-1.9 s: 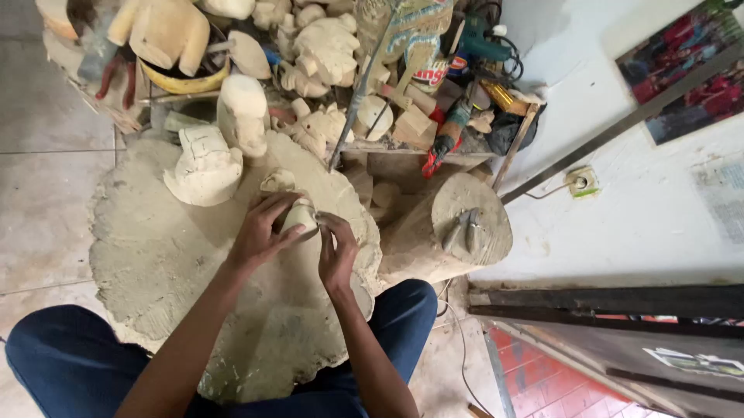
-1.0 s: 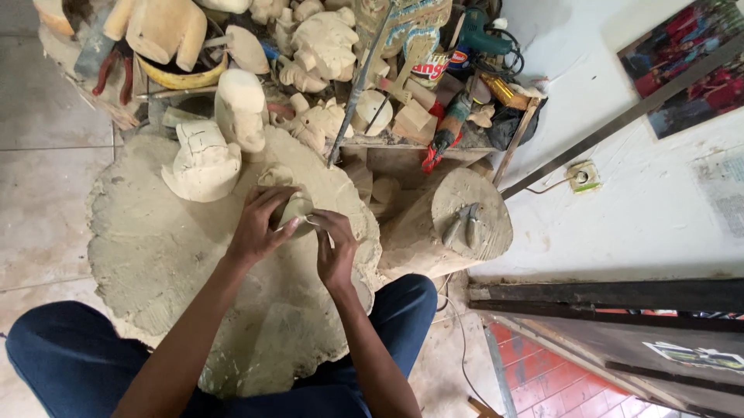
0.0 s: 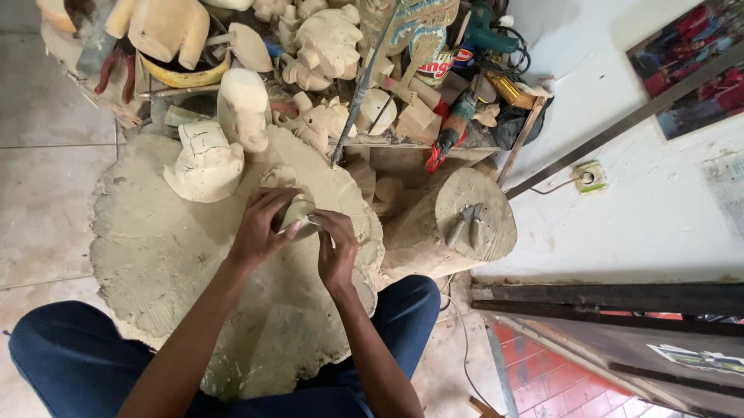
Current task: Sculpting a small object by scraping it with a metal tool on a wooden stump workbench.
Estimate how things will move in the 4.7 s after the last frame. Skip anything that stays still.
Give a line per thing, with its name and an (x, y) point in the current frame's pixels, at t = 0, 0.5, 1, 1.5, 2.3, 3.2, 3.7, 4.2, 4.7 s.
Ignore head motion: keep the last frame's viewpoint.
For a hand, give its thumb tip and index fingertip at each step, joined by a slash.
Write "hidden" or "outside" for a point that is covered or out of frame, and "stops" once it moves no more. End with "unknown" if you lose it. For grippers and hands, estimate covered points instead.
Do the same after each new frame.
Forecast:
small gray scraping tool: (313, 221) (310, 221) (315, 221) (328, 217) (313, 221) (318, 209) (311, 217) (315, 224) (333, 208)
left hand: (305, 222)/(300, 194) (300, 219)/(299, 192) (302, 223)/(303, 195) (300, 221)/(299, 194) (300, 219)/(299, 193) (301, 223)/(300, 194) (312, 236)/(305, 198) (315, 240)/(314, 204) (312, 232)/(298, 193)
right hand: (318, 222)/(308, 220) (315, 224)/(307, 219) (320, 227)/(312, 222) (332, 220)/(326, 216) (318, 223)/(311, 218) (324, 215)/(317, 210) (320, 221)/(309, 217) (322, 227)/(311, 222) (341, 216)/(332, 208)

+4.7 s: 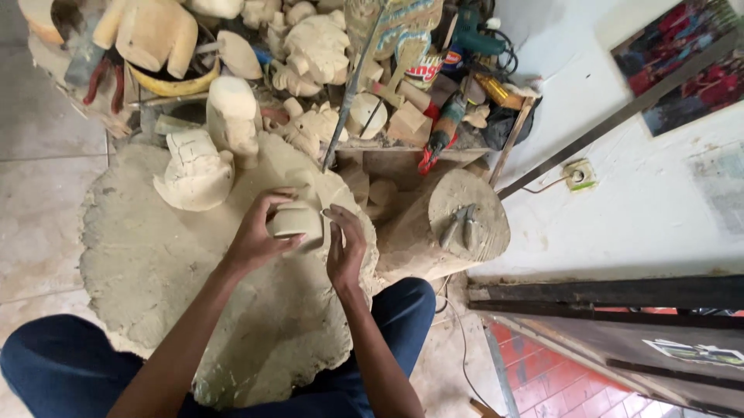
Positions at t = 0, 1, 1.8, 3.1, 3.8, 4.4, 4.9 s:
small pale carved wooden figurine: (295, 222) (284, 215) (291, 225) (283, 217) (287, 225) (287, 216) (283, 213)
small gray scraping tool: (325, 214) (296, 234) (309, 215) (298, 212) (291, 214) (302, 209) (297, 215)
left hand: (306, 238)/(290, 199) (294, 246)/(270, 188) (297, 259)/(281, 197) (297, 243)/(260, 182) (303, 251)/(291, 195) (298, 249)/(280, 193) (295, 246)/(276, 191)
right hand: (334, 221)/(325, 213) (301, 234)/(291, 228) (314, 220)/(305, 216) (307, 218)/(298, 213) (298, 223)/(288, 215) (306, 218)/(296, 213) (302, 221)/(295, 218)

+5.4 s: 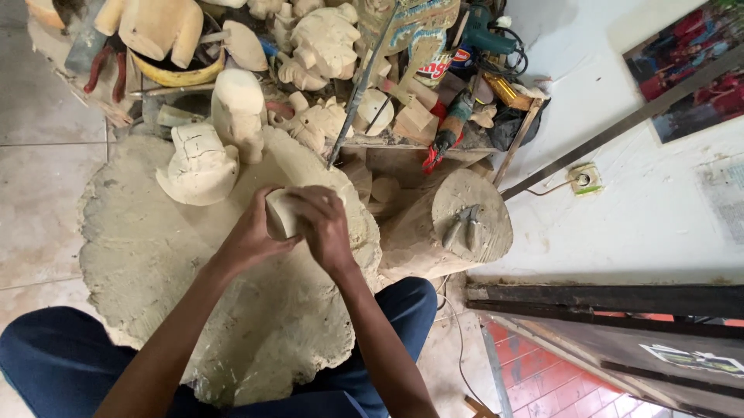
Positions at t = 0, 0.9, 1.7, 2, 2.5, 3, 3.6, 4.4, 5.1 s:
small pale carved wooden figurine: (285, 214) (285, 212) (298, 213) (300, 214) (303, 214) (290, 218) (289, 217) (284, 226) (295, 215)
small gray scraping tool: (298, 209) (292, 202) (323, 206) (323, 204) (360, 218) (310, 221) (297, 211) (290, 211) (299, 209)
left hand: (303, 240)/(283, 188) (305, 245)/(279, 186) (297, 243)/(297, 182) (291, 245)/(305, 191) (303, 242)/(284, 193) (301, 240)/(264, 211) (304, 236)/(267, 193) (301, 257)/(266, 203) (307, 254)/(287, 177)
right hand: (296, 209)/(283, 203) (301, 214)/(291, 207) (327, 216)/(319, 208) (326, 213)/(318, 206) (363, 228)/(355, 217) (316, 228)/(305, 222) (304, 218)/(295, 210) (297, 216)/(290, 211) (310, 218)/(297, 211)

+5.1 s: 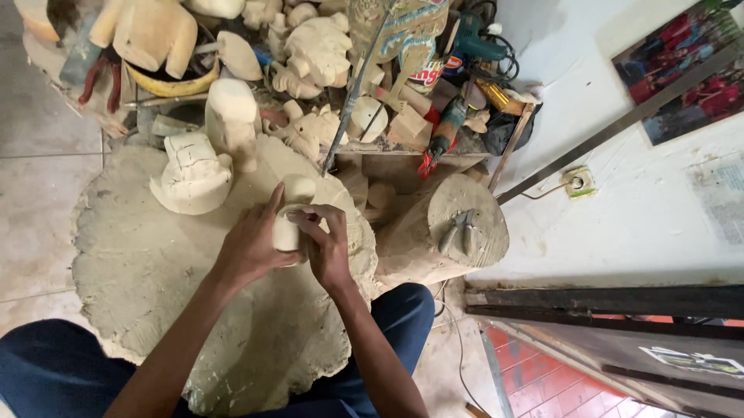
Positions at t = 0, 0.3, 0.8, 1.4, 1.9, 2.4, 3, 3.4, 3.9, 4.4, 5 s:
small pale carved wooden figurine: (289, 222) (292, 221) (285, 230) (282, 230) (278, 235) (280, 234) (281, 235) (280, 236) (290, 224) (279, 231) (284, 221)
small gray scraping tool: (293, 216) (309, 207) (306, 211) (301, 219) (299, 223) (310, 222) (300, 222) (304, 224) (306, 214) (281, 225) (316, 207)
left hand: (301, 260)/(281, 184) (305, 258)/(286, 186) (290, 265)/(271, 188) (296, 262)/(268, 191) (273, 209)/(265, 183) (290, 199)/(275, 180) (286, 201)/(275, 183) (294, 225)/(277, 191) (308, 230)/(289, 198) (296, 235)/(281, 203) (298, 235)/(280, 194)
right hand: (304, 224)/(291, 218) (307, 217)/(300, 212) (314, 221)/(305, 211) (304, 230)/(296, 225) (307, 229)/(295, 225) (316, 228)/(306, 224) (306, 230)/(292, 225) (307, 231)/(299, 229) (318, 220)/(305, 213) (293, 228)/(283, 226) (321, 214)/(313, 206)

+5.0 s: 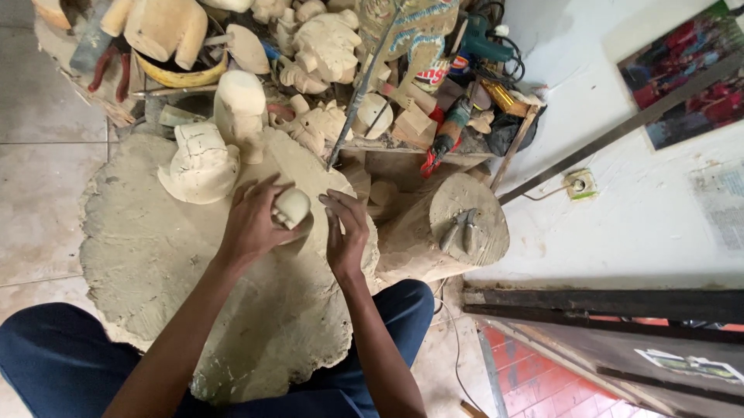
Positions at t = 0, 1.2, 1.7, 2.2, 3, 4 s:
small gray scraping tool: (323, 200) (314, 205) (316, 207) (318, 207) (315, 199) (307, 213)
left hand: (304, 227)/(288, 186) (306, 226)/(299, 180) (304, 229)/(299, 183) (308, 227)/(299, 182) (313, 221)/(293, 181) (316, 216)/(299, 180)
right hand: (328, 207)/(320, 199) (321, 208)/(314, 202) (323, 215)/(316, 208) (324, 213)/(319, 207) (321, 206)/(316, 199) (316, 215)/(307, 213)

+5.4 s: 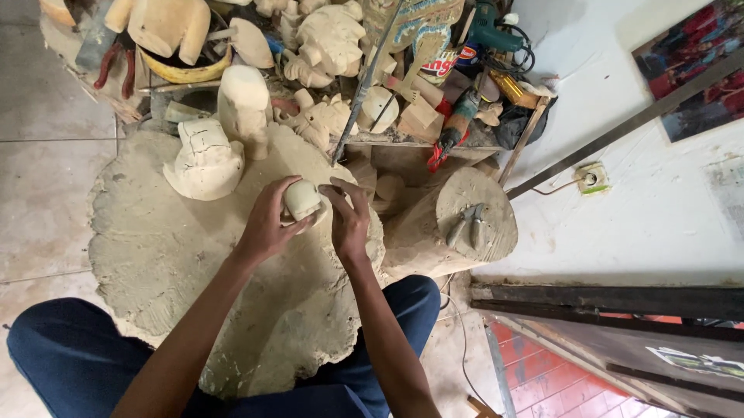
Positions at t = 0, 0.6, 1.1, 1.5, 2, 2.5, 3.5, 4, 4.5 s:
small pale carved wooden figurine: (301, 203) (301, 203) (297, 202) (297, 203) (291, 212) (296, 222) stops
small gray scraping tool: (322, 189) (306, 190) (318, 191) (312, 193) (300, 203) (320, 193) (305, 192) (309, 191) (314, 188)
left hand: (312, 219)/(298, 176) (315, 222)/(302, 181) (317, 212)/(288, 179) (316, 222)/(293, 176) (303, 221)/(296, 176) (307, 212)/(287, 160) (309, 235)/(310, 173) stops
right hand: (332, 192)/(322, 190) (313, 194)/(303, 192) (326, 194)/(316, 190) (319, 197)/(310, 193) (309, 208)/(299, 206) (331, 200)/(320, 193) (315, 200)/(305, 196) (320, 198)/(311, 196) (327, 195)/(316, 189)

